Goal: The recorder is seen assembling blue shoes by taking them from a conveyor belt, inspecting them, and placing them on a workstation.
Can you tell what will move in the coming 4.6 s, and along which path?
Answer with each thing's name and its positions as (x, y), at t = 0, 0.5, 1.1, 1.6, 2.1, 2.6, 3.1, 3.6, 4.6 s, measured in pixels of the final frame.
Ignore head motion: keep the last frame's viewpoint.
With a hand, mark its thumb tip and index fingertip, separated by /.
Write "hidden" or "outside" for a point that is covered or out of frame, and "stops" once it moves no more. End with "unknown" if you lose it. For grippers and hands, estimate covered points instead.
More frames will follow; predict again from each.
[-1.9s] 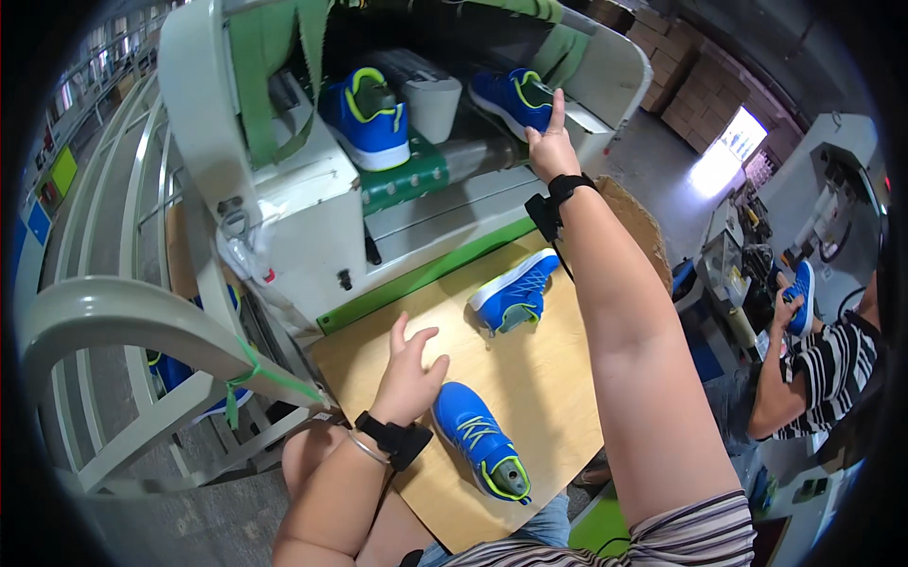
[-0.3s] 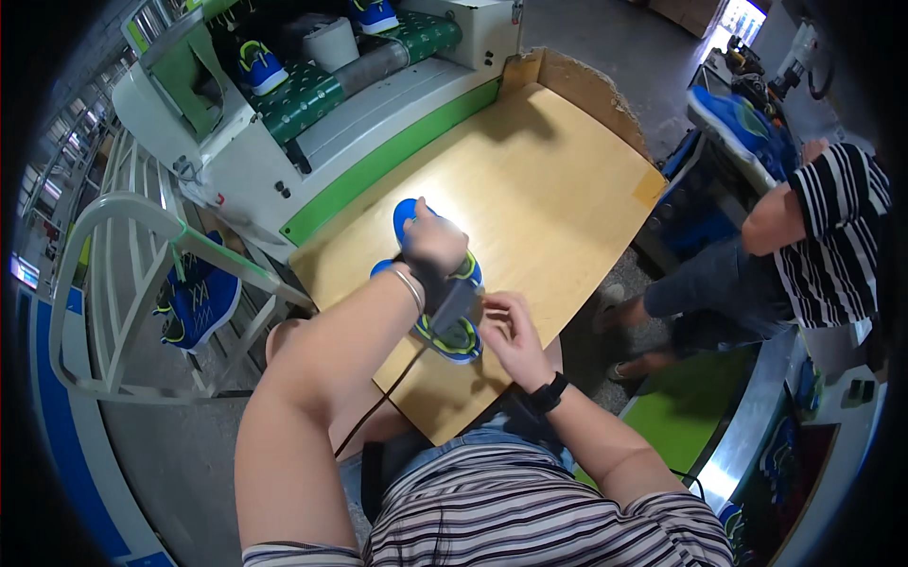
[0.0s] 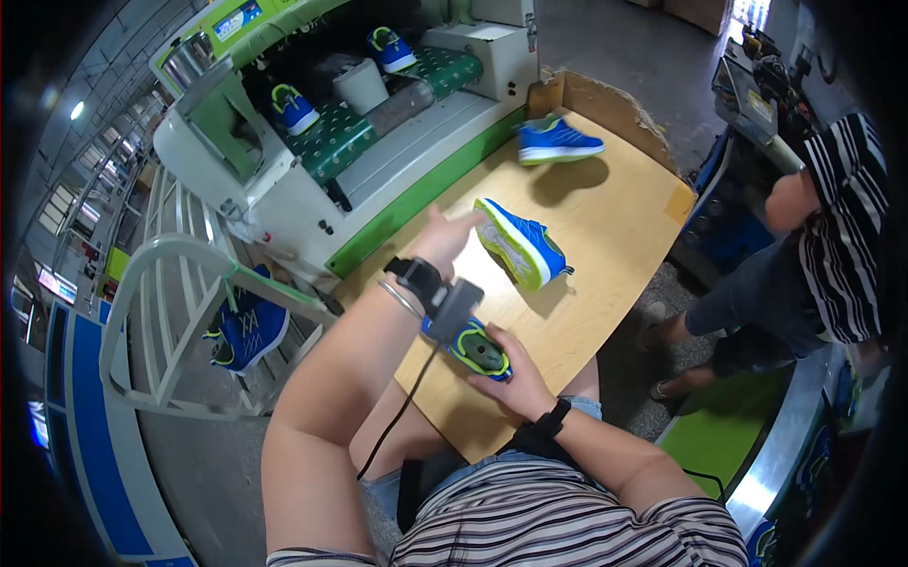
blue sneaker with lime collar: (472, 346) (473, 359) (456, 340) (455, 336) (397, 50) (346, 56) stops
blue sneaker with lime collar: (522, 245) (494, 255) (429, 178) (306, 119) (281, 122) stops
blue sneaker with lime collar: (558, 142) (558, 142) (558, 142) (558, 142) (558, 142) (492, 191) (447, 318) (392, 291) (384, 296)
blue sneaker with lime collar: hidden hidden hidden hidden hidden hidden (554, 188) (554, 188) (510, 208)
left hand: (489, 211)/(431, 209) (507, 244)/(464, 250) (420, 185)/(409, 162) (338, 126)/(287, 130) (432, 291)/(421, 267) (427, 287)/(417, 269) (485, 345)/(438, 291) (424, 323)/(390, 295) (426, 315)/(386, 286)
right hand: (475, 378)/(488, 331) (523, 291)/(533, 263) (468, 387)/(484, 332) (476, 376)/(489, 330) (427, 53)/(455, 25) (496, 169)/(509, 177) (446, 281)/(431, 276) (419, 237)/(424, 216) (495, 244)/(506, 208)

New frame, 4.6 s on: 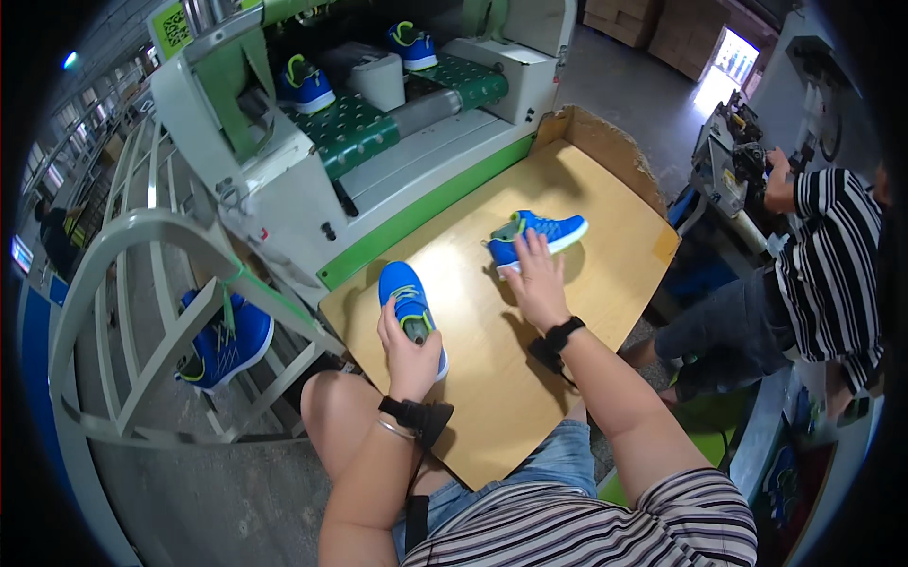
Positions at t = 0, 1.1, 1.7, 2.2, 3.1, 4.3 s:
blue sneaker with lime collar: (410, 315) (338, 90) stops
blue sneaker with lime collar: (536, 238) (498, 338) (524, 114) (440, 45) stops
blue sneaker with lime collar: hidden (459, 219) (459, 219) (459, 219) (510, 354) (486, 332)
left hand: (431, 334)/(389, 299) (362, 118)/(322, 83) (434, 333)/(412, 297) unknown
right hand: (506, 270)/(520, 235) (502, 388)/(525, 337) (543, 148)/(570, 116) (463, 147)/(477, 122) (502, 383)/(521, 345) (478, 361)/(490, 325)

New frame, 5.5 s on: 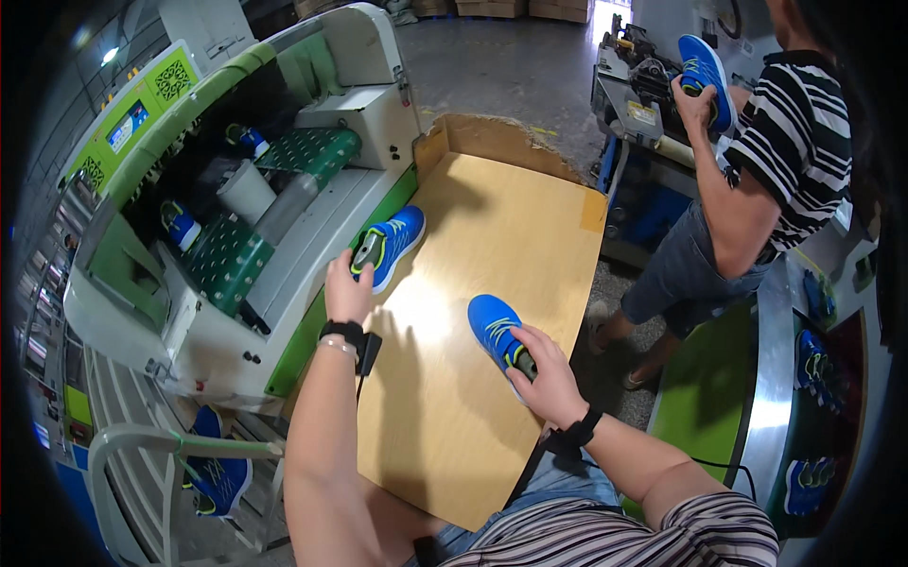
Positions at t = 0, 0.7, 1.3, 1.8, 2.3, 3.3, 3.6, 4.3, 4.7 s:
blue sneaker with lime collar: (502, 337) (509, 349) (430, 219) (279, 129) stops
blue sneaker with lime collar: (387, 247) (397, 380) (298, 316) (205, 241) (178, 244) stops
blue sneaker with lime collar: hidden hidden hidden (517, 180) (517, 180) (400, 421) (406, 421) stops
left hand: (368, 265)/(348, 250) (407, 432)/(392, 425) (293, 344)/(250, 310) (213, 225)/(182, 238) (403, 409)/(350, 378) (380, 372)/(353, 361) (387, 374)/(364, 365) stops
right hand: (513, 371)/(517, 331) (515, 399)/(541, 348) (443, 247)/(464, 207) (335, 209)/(321, 188) (510, 198)/(521, 171) (449, 431)/(456, 403) (451, 427)/(454, 397) stops

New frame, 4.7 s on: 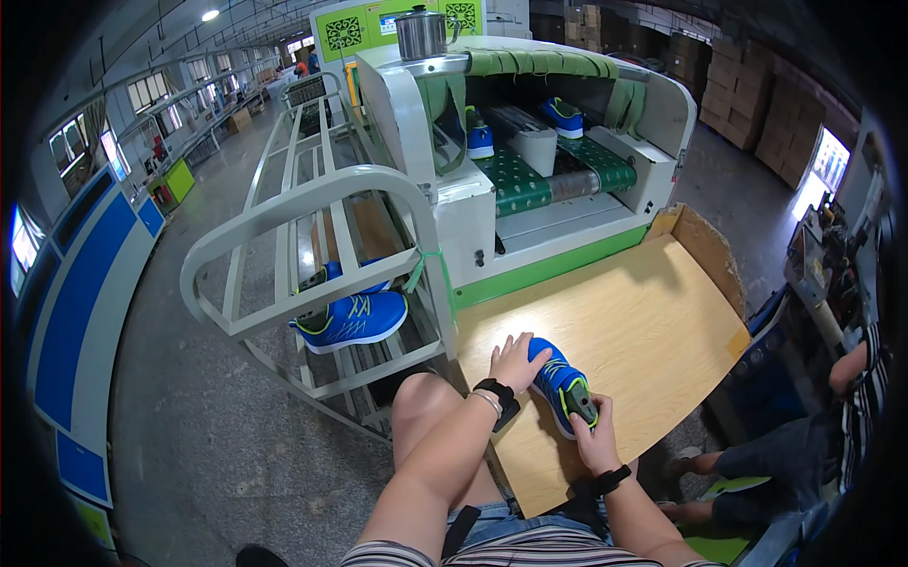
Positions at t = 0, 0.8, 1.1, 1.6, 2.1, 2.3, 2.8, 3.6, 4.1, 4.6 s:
blue sneaker with lime collar: hidden (646, 295) (646, 295) (646, 295) (646, 295) (675, 289) (616, 360) (597, 384) stops
left hand: (550, 352)/(529, 335) (540, 352)/(514, 326) (542, 352)/(521, 329) (539, 353)/(522, 334) (533, 355)/(518, 336) (536, 357)/(523, 339) (547, 358)/(533, 338) (553, 361)/(539, 340) (554, 360)/(540, 341) unknown
right hand: (575, 418)/(590, 399) (567, 417)/(584, 398) (569, 419)/(586, 401) (576, 415)/(582, 404) (580, 316)/(600, 284) (650, 316)/(684, 287) (617, 390)/(635, 362) (597, 416)/(617, 388) unknown

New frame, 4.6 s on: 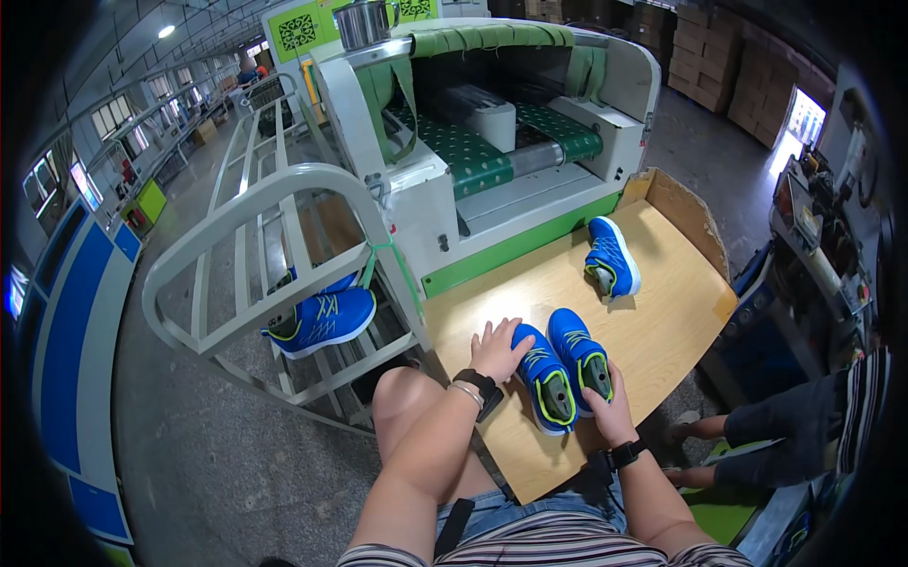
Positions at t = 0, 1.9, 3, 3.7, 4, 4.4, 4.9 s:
blue sneaker with lime collar: (611, 258) (622, 342) (618, 362) (622, 354) stops
blue sneaker with lime collar: hidden (612, 233) (612, 233) (612, 233) (616, 228) (617, 251) (540, 163)
right hand: (586, 393)/(603, 362) (629, 367)/(647, 335) (618, 393)/(642, 366) (611, 400)/(636, 371) stops

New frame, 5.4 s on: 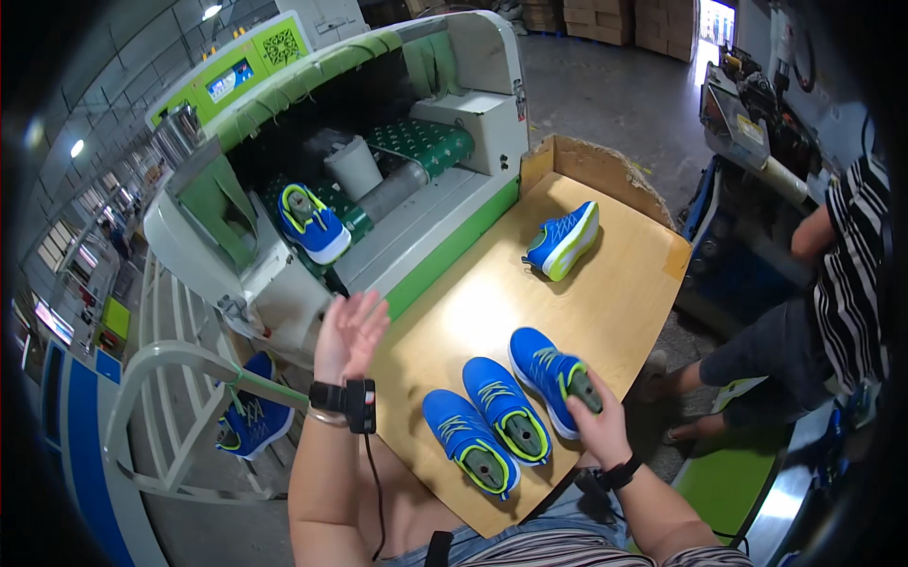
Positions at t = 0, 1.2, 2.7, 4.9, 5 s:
blue sneaker with lime collar: (506, 410) (506, 410) (506, 406) (362, 143) (362, 143)
blue sneaker with lime collar: (553, 380) (316, 133) stops
blue sneaker with lime collar: (563, 241) (613, 254) (327, 229) (276, 211) (276, 211)
blue sneaker with lime collar: hidden hidden (556, 260) (448, 388) (415, 388)
left hand: (338, 296)/(362, 294) (418, 360)/(425, 356) (309, 253)/(339, 237) (416, 417)/(452, 388) (377, 414)/(436, 383)
right hand: (571, 402)/(588, 371) (594, 255)/(633, 232) (520, 453)/(539, 405) (499, 465)/(511, 392) (478, 493)/(483, 419)

